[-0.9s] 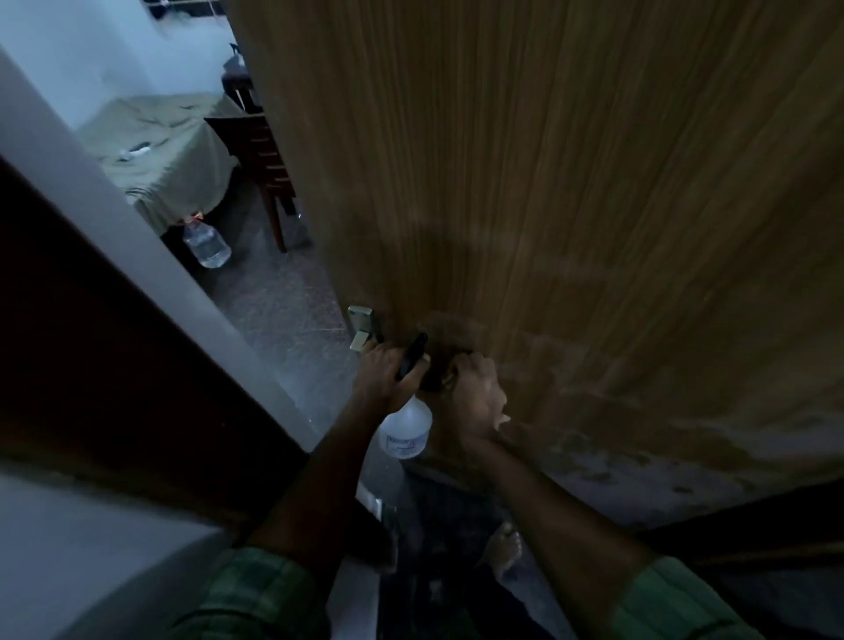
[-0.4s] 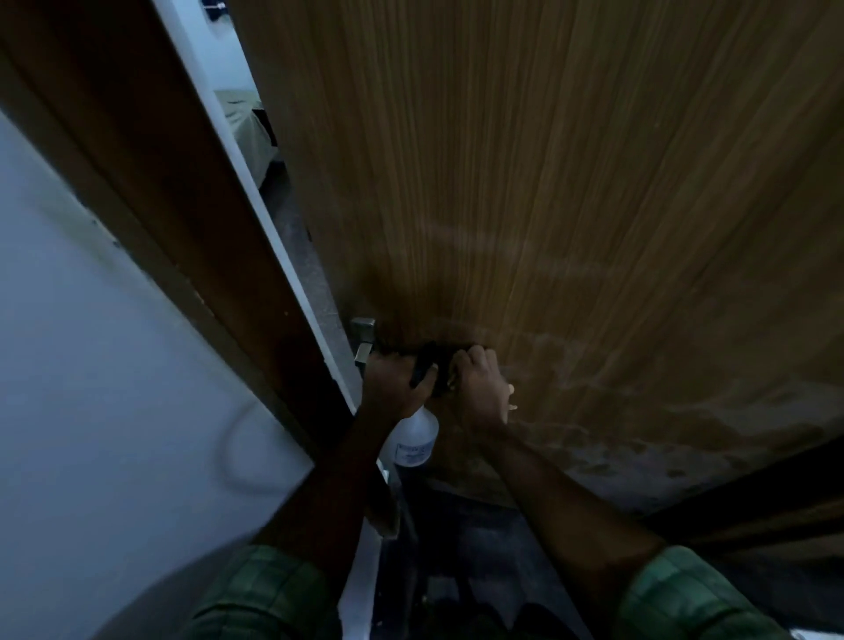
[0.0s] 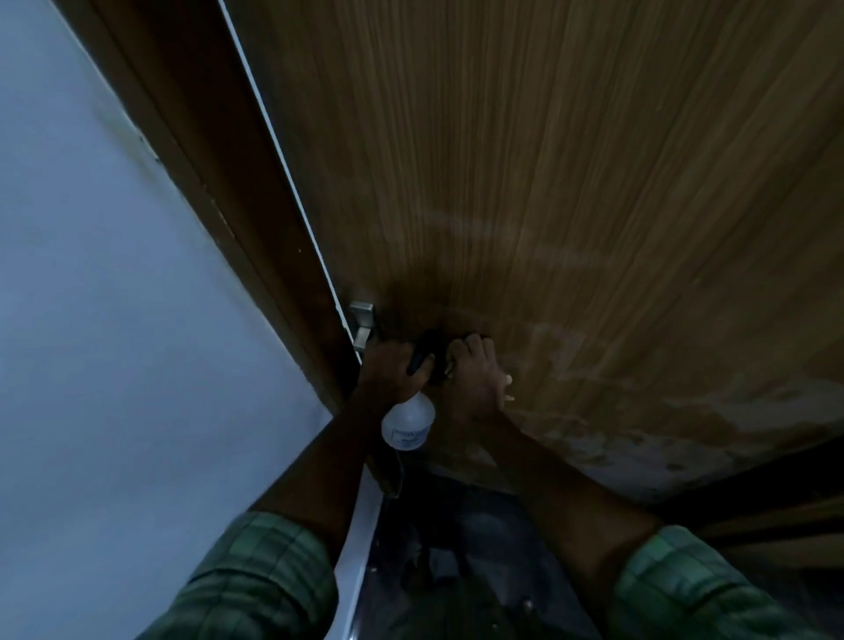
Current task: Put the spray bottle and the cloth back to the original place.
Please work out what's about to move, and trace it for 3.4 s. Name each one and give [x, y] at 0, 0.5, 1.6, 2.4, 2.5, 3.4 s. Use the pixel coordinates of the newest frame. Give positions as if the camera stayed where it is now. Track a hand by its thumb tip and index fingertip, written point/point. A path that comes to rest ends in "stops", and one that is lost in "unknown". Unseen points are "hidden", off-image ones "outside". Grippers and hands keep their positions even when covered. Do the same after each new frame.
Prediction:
white spray bottle with black nozzle: [409, 414] [407, 430] [405, 429] [585, 478] [631, 500] outside
crumpled beige cloth: [451, 369] [454, 387] [460, 377] [641, 488] [675, 519] outside
brown wooden door: [547, 231] [536, 245] [550, 248] stops
left hand: [425, 349]/[410, 355] [425, 367]/[410, 357] [419, 361]/[410, 360] [633, 469]/[610, 451] [695, 500]/[669, 478] outside
right hand: [447, 363]/[453, 358] [455, 390]/[456, 377] [447, 370]/[452, 378] [631, 495]/[635, 484] [662, 519]/[671, 511] outside

